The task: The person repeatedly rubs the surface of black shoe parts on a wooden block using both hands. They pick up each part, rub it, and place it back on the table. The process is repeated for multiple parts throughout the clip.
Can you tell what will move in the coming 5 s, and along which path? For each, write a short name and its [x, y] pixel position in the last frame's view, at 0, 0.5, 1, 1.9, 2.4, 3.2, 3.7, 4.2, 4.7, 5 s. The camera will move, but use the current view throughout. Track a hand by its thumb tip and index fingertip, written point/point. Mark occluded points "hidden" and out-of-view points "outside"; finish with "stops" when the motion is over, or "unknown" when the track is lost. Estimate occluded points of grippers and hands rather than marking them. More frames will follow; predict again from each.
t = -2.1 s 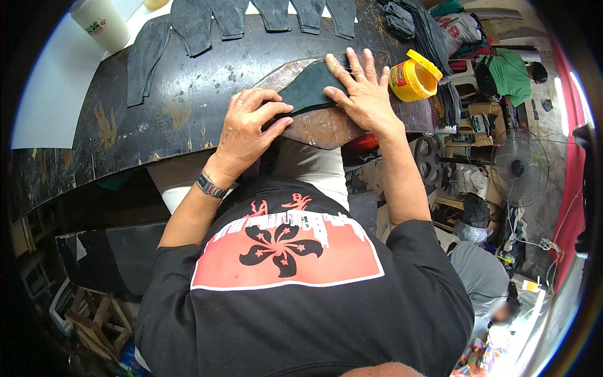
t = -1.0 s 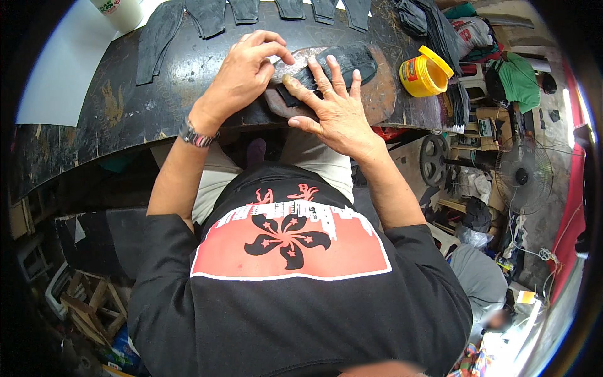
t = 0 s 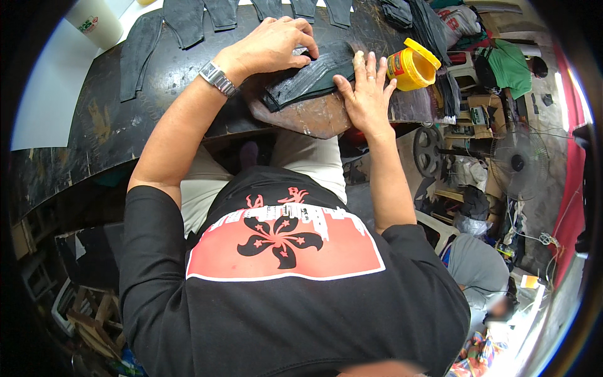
black leather shoe piece: [314, 75] [311, 75] [310, 76] [312, 77] [310, 79] [324, 72] outside outside [339, 3] [339, 3]
left hand: [303, 61]/[309, 53] [303, 58]/[309, 55] [304, 58]/[309, 53] [319, 58]/[320, 40] [317, 57]/[320, 41] [310, 47]/[329, 32] outside outside [335, 38]/[345, 5] [279, 112]/[280, 57]
right hand: [331, 80]/[359, 54] [338, 79]/[360, 56] [324, 106]/[331, 69] [334, 78]/[359, 57] [322, 63]/[338, 40] [391, 69]/[413, 54] [399, 74]/[402, 55] [394, 75]/[400, 57] [385, 80]/[375, 71] [417, 70]/[420, 73]

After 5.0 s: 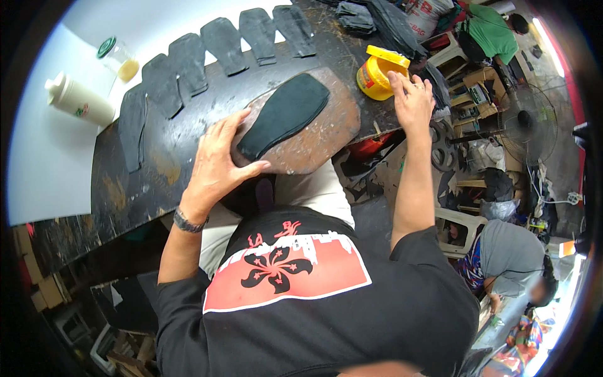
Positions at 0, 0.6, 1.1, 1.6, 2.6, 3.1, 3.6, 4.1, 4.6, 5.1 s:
left hand: [263, 158]/[248, 108] [263, 155]/[259, 136] [258, 159]/[259, 137] [251, 156]/[256, 138] [224, 126]/[237, 110] [282, 95]/[289, 83] [293, 93]/[294, 83] [293, 90]/[292, 74] [294, 88]/[296, 74] [293, 84]/[302, 68]
right hand: [388, 74]/[396, 75] [371, 82]/[367, 102] [302, 102]/[309, 71] [278, 145]/[269, 109] [263, 185]/[248, 154] [326, 91]/[328, 72] [293, 136]/[319, 97] [315, 110]/[318, 80] [283, 162]/[279, 124] [373, 94]/[374, 69]

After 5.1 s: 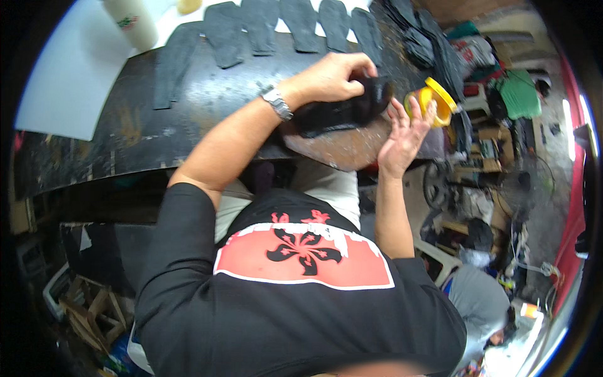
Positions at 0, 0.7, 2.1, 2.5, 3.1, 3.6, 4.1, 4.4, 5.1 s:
black leather shoe piece: [341, 107] [193, 68] [175, 62] stops
left hand: [356, 85]/[369, 75] [176, 57]/[179, 37] [251, 82]/[262, 73] [309, 129]/[313, 100] [318, 144]/[326, 116] [322, 138]/[326, 118] [324, 132]/[330, 116] [327, 133]/[332, 120] [333, 138]/[339, 122]
right hand: [425, 123]/[428, 101] [389, 111]/[414, 90] [388, 108]/[412, 89] [389, 110]/[403, 93] [444, 100]/[442, 109] [437, 114]/[434, 132] [390, 113]/[398, 86] [389, 112]/[397, 88] [384, 108]/[397, 88]

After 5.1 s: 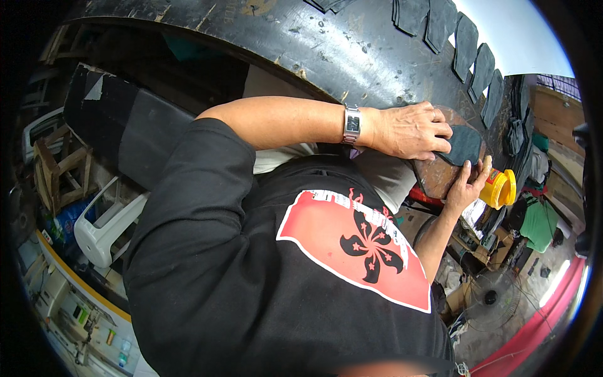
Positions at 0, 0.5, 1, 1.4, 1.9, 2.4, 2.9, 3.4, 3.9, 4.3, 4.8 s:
left hand: [429, 158]/[444, 150] [423, 150]/[445, 151] [418, 138]/[442, 141] [415, 131]/[441, 137] [415, 136]/[435, 142] [414, 136]/[433, 141] [415, 135]/[431, 139] [417, 135]/[425, 135] [415, 120]/[434, 110] [419, 97]/[435, 101] [449, 128]/[459, 130]
right hand: [467, 162]/[486, 156] [468, 163]/[486, 159] [460, 162]/[486, 162] [462, 158]/[487, 156] [461, 155]/[488, 152] [461, 142]/[476, 133] [454, 140]/[478, 135] [437, 143]/[455, 120] unknown

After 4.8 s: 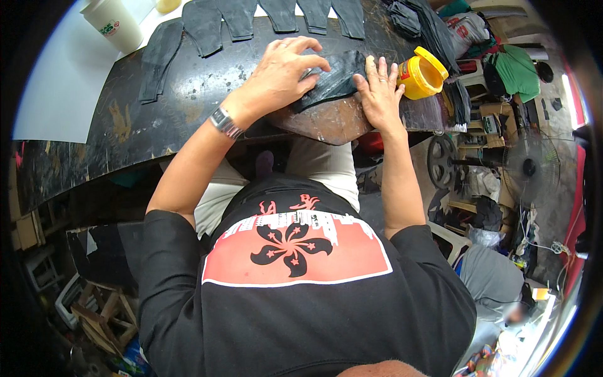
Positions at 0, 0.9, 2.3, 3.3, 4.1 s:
black leather shoe piece: [331, 79] [330, 83] [347, 81] [203, 22] [202, 23]
left hand: [312, 75]/[322, 68] [327, 66]/[331, 53] [339, 69]/[346, 62] [183, 13]/[181, 5] [193, 8]/outside
right hand: [353, 77]/[370, 58] [350, 84]/[366, 59] [405, 98]/[411, 74] [388, 95]/[401, 70] [382, 92]/[401, 69]

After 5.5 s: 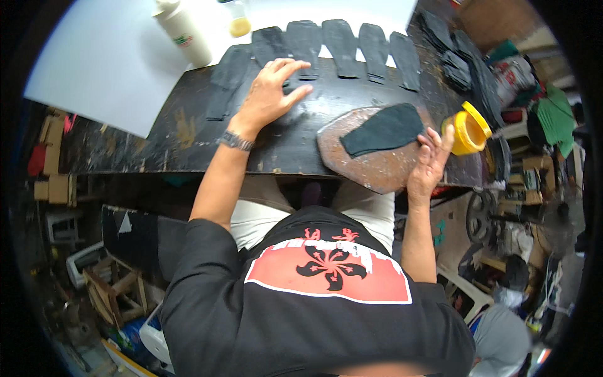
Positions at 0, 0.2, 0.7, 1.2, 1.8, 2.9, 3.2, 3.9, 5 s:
left hand: [309, 93]/[307, 68] [329, 152]/[340, 119] [344, 156]/[350, 139] [344, 153]/[348, 141] [344, 153]/[349, 143] [343, 120]/[354, 123] [362, 126]/[364, 117] [380, 115]/[385, 105] [382, 111]/[386, 104]
right hand: [423, 145]/[446, 126] [442, 148]/[449, 133] [485, 123]/[476, 136] [434, 131]/[418, 129] [391, 131]/[401, 102] [350, 176]/[345, 147] [432, 140]/[422, 123] [385, 162]/[403, 140] [356, 172]/[362, 139]

